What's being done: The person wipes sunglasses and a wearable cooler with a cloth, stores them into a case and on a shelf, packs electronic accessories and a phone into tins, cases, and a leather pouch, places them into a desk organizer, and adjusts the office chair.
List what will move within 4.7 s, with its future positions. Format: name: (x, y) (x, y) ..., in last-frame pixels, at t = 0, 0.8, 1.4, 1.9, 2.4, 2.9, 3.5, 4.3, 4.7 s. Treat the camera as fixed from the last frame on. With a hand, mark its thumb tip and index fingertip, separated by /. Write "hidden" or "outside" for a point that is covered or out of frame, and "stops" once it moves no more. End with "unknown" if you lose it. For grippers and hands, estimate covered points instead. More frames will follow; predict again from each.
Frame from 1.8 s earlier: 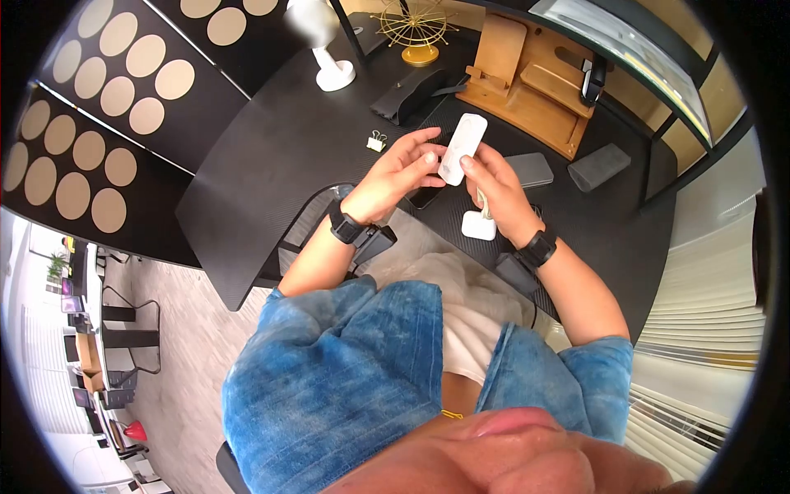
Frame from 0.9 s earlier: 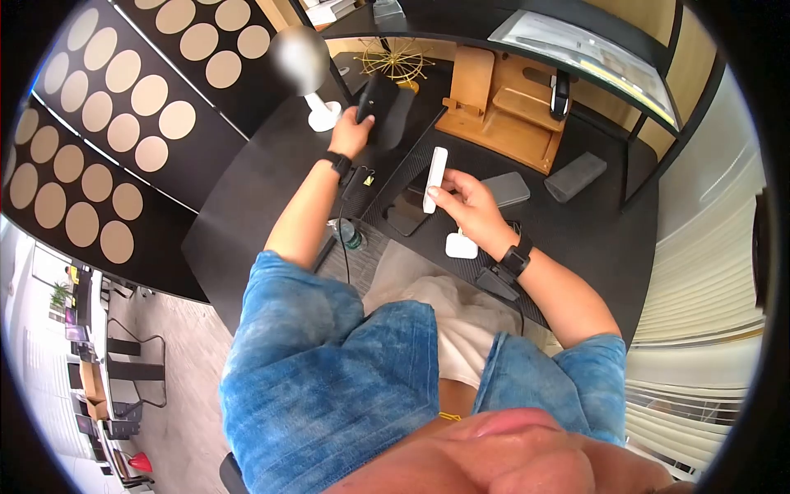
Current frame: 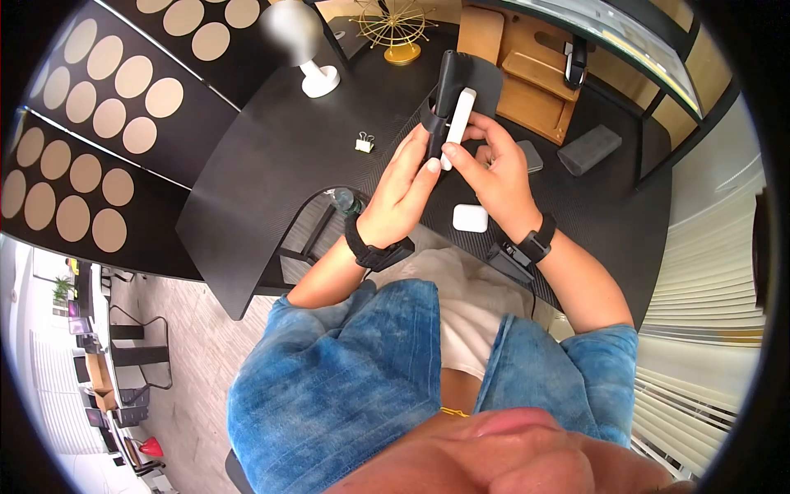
white magnetic power bank: (459, 126) (446, 139) (438, 150) (421, 177) (414, 186) (405, 201) (407, 205) (413, 188) (415, 184)
black leather pouch: (454, 96) (414, 111) (417, 118) stops
white face-shaped sculpture stand: (306, 59) (306, 59) (306, 59) (305, 48) (296, 64) (261, 101) (253, 120) (282, 110) (284, 92)
left hand: (433, 165)/(438, 119) (383, 112)/(403, 112) (321, 79)/(313, 75) (320, 53)/(295, 57) (312, 67)/(300, 67) (289, 87)/(283, 91) (287, 109)/(286, 114) (278, 75)/(292, 93) (302, 84)/(294, 83)
right hand: (448, 151)/(460, 118) (440, 163)/(446, 129) (438, 167)/(433, 147) (425, 210)/(418, 160) (420, 222)/(416, 172) (415, 235)/(407, 181) (414, 237)/(404, 187) (417, 217)/(407, 174) (418, 213)/(409, 172)

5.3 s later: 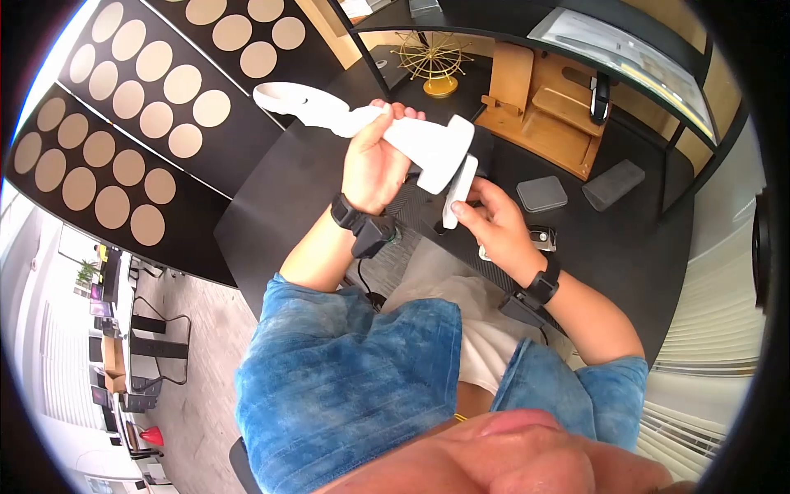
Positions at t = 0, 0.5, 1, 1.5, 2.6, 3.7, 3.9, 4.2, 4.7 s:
white face-shaped sculpture stand: (367, 123) (366, 128) (336, 101) stops
left hand: (384, 109)/(387, 109) (392, 115)/(386, 109) (354, 100)/(341, 93) (344, 104)/(331, 107) (348, 147)/(336, 132) (349, 147)/(340, 134) stops

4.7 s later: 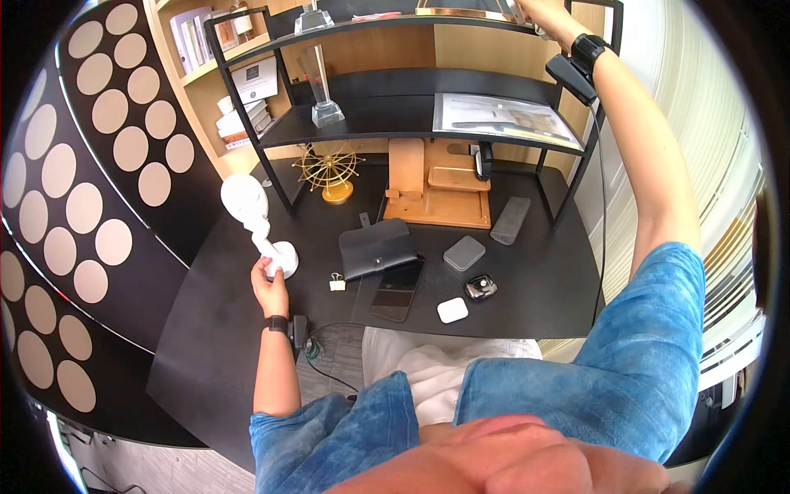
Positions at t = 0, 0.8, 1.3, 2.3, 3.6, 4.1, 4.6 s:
white magnetic power bank: (516, 10) hidden hidden outside (337, 153) stops
right hand: outside/(515, 14) outside outside outside (346, 164)/(347, 138) (347, 163)/(349, 138) (348, 166)/(354, 147)

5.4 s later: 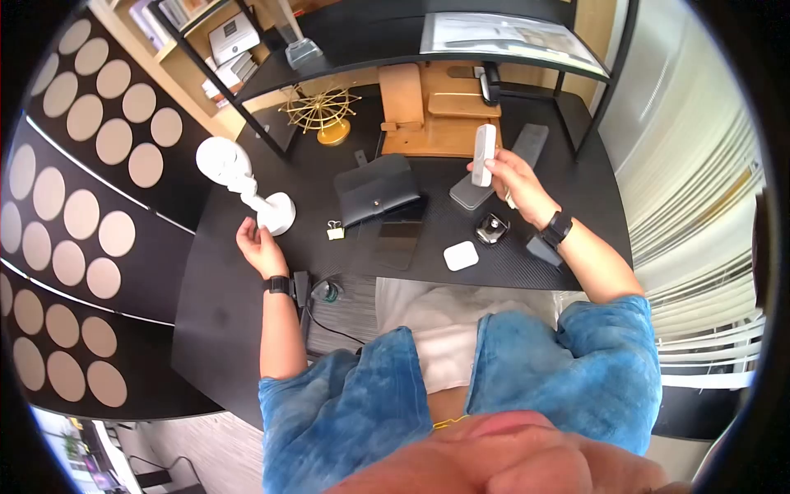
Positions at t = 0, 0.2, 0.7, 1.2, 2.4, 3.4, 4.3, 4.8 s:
white magnetic power bank: (484, 154) (519, 137) (503, 174) (491, 183) (488, 192) (516, 165) (525, 86) (495, 93)
pale green cleaning cloth: (510, 199) (525, 180) hidden hidden (549, 165) stops
left hand: (262, 228)/(247, 220) (260, 229)/(246, 221) (497, 209)/(476, 178) (509, 219)/(488, 173) (496, 217)/(475, 185) (446, 113)/(449, 113) (461, 126)/(459, 123) (462, 127)/(461, 123)
right hand: (488, 162)/(476, 163) (523, 150)/(510, 148) (502, 194)/(498, 166) (496, 207)/(486, 173) (502, 204)/(477, 184) (526, 168)/(498, 155) (517, 98)/(534, 74) (491, 107)/(502, 81)

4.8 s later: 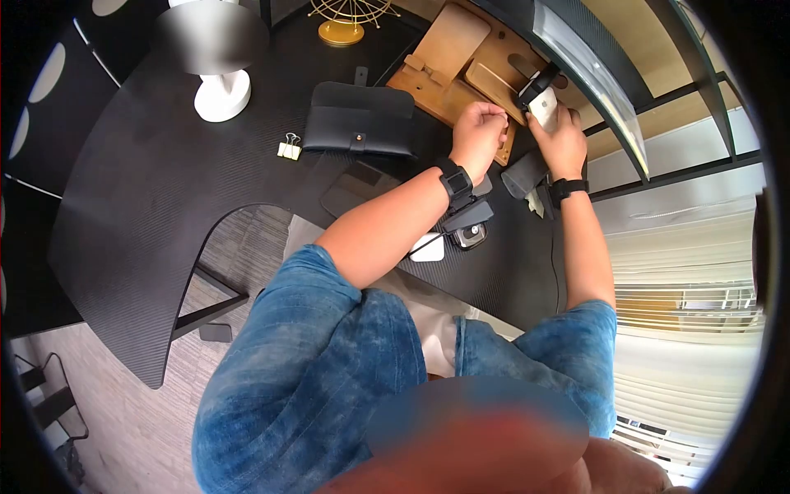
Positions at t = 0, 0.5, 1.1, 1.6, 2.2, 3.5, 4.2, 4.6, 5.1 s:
white magnetic power bank: (544, 109) (549, 115) (523, 167) (515, 164) (516, 165) (509, 162) (524, 163) (530, 166) (536, 167)
gray metal tin lid: (483, 185) (483, 185) (483, 185) (483, 185) (483, 185) (483, 185) (481, 165) (482, 164) (486, 139)
left hand: (503, 118)/(503, 113) (503, 121)/(503, 116) (502, 122)/(502, 115) (504, 118)/(505, 113) (518, 132)/(515, 118) (472, 214)/(480, 181) (488, 190)/(481, 153) (489, 187)/(483, 150) (500, 138)/(495, 139)
right hand: (532, 117)/(557, 104) (536, 119)/(561, 114) (535, 172)/(507, 156) (527, 167)/(501, 157) (529, 168)/(500, 158) (516, 166)/(494, 159) (539, 167)/(509, 151) (548, 171)/(519, 149) (553, 174)/(526, 149)

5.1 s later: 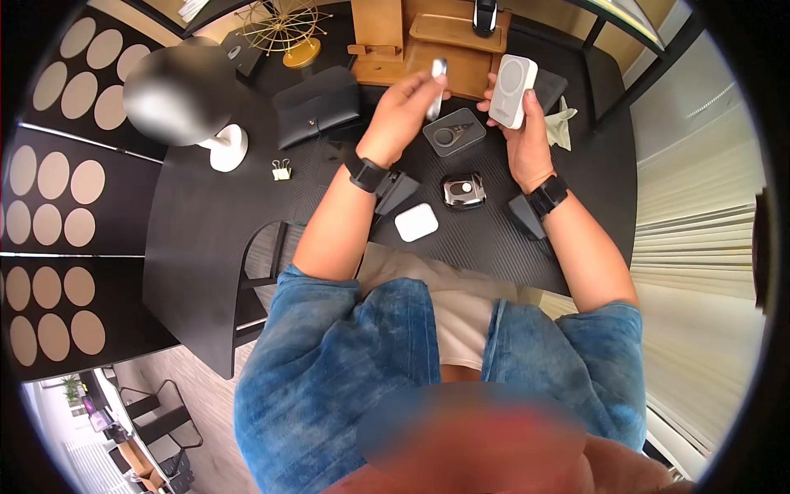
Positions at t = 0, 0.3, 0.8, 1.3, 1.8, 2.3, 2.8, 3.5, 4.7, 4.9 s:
white magnetic power bank: (512, 91) (499, 94) (474, 99) (482, 102) (485, 99) (481, 102) (487, 97) (490, 98) (473, 111) (470, 119)
gray metal tin lid: (437, 88) (443, 83) (461, 97) (445, 92) (461, 103) (464, 101) (472, 96) (474, 96) (449, 74) (454, 76)
left hand: (440, 80)/(450, 83) (429, 73)/(454, 70) (457, 96)/(467, 77) (426, 79)/(446, 77) (481, 120)/(477, 87) (474, 112)/(468, 81) (479, 121)/(472, 82) (478, 118)/(474, 80) (450, 86)/(448, 62) (456, 93)/(451, 63)
right hand: (531, 90)/(495, 77) (512, 93)/(485, 83) (466, 116)/(476, 91) (492, 104)/(474, 101) (493, 104)/(472, 104) (484, 110)/(467, 97) (491, 102)/(475, 91) (494, 101)/(476, 94) (472, 119)/(466, 99) (465, 125)/(463, 101)

